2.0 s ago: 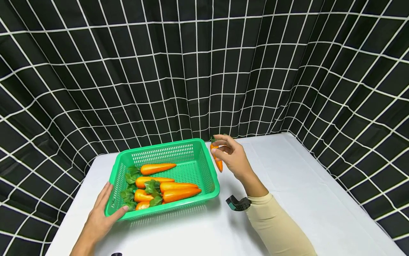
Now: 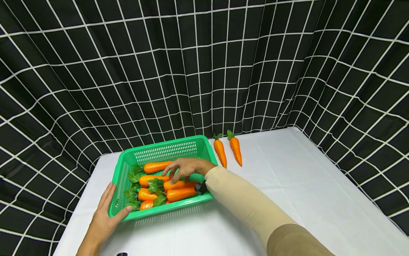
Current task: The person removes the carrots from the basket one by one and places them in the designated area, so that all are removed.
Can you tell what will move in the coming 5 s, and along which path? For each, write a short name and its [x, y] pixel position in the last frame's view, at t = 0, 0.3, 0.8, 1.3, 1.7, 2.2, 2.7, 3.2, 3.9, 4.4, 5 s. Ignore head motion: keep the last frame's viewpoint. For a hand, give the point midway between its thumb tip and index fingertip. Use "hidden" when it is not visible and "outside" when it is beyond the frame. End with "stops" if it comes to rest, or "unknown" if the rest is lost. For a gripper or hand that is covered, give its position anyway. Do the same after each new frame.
yellow-orange toy carrot with green leaves: [178, 185] [178, 185] [180, 188] [181, 188] [174, 177] [172, 157] [175, 151] [181, 148] [194, 147] [210, 143] [225, 142]
right hand: [170, 181] [173, 184] [177, 188] [179, 185] [170, 172] [171, 148] [178, 140] [184, 136] [198, 134] [217, 131] [232, 129]

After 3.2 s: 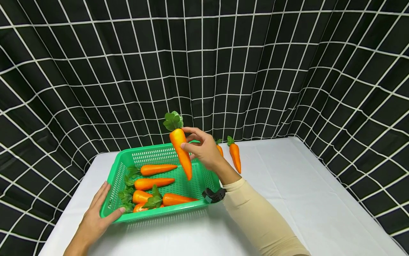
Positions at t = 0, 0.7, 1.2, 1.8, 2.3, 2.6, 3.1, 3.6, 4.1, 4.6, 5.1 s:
yellow-orange toy carrot with green leaves: [181, 151] [195, 150] [212, 147] [227, 147] [238, 146] [243, 145] [249, 143] [251, 142] [251, 142] [251, 147] [250, 152]
right hand: [185, 138] [200, 137] [219, 135] [234, 134] [246, 131] [250, 131] [256, 130] [258, 129] [257, 131] [256, 137] [254, 143]

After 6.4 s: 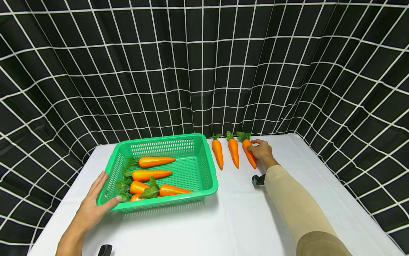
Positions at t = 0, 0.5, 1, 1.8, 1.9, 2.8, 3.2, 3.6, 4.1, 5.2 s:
right hand: [254, 145] [254, 144] [256, 142] [261, 135] [259, 134] [238, 133] [223, 134] [201, 137] [185, 137] [165, 137]

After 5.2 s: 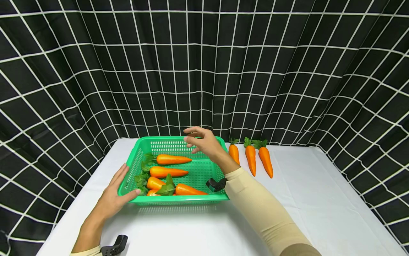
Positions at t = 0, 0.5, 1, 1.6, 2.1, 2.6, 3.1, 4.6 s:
deep orange toy carrot with green leaves: [189, 191] [189, 191] [189, 191] [190, 191] [192, 193] [192, 191] [188, 187] [204, 153]
right hand: [188, 137] [180, 155] [180, 176] [182, 188] [187, 193] [188, 191] [182, 182] [208, 137]

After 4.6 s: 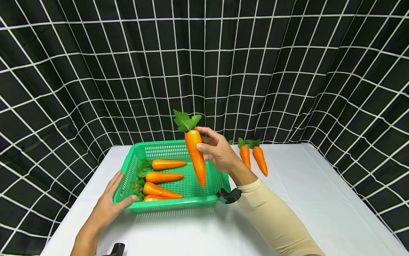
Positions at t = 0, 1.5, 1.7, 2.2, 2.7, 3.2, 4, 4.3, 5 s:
deep orange toy carrot with green leaves: [196, 154] [230, 145] [234, 144] [249, 140] [263, 136] [269, 133] [276, 137] [276, 139] [277, 149]
right hand: [199, 138] [236, 127] [241, 126] [257, 122] [272, 120] [278, 120] [284, 124] [284, 128] [283, 139]

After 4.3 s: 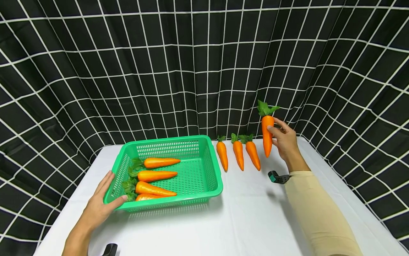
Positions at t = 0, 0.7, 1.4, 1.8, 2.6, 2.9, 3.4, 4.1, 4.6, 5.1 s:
deep orange toy carrot with green leaves: [267, 134] [269, 144] [269, 150] [269, 152] stops
right hand: [275, 122] [275, 134] [274, 140] [274, 143] [273, 146] [274, 146] [278, 145] [285, 141] [287, 136] [273, 129]

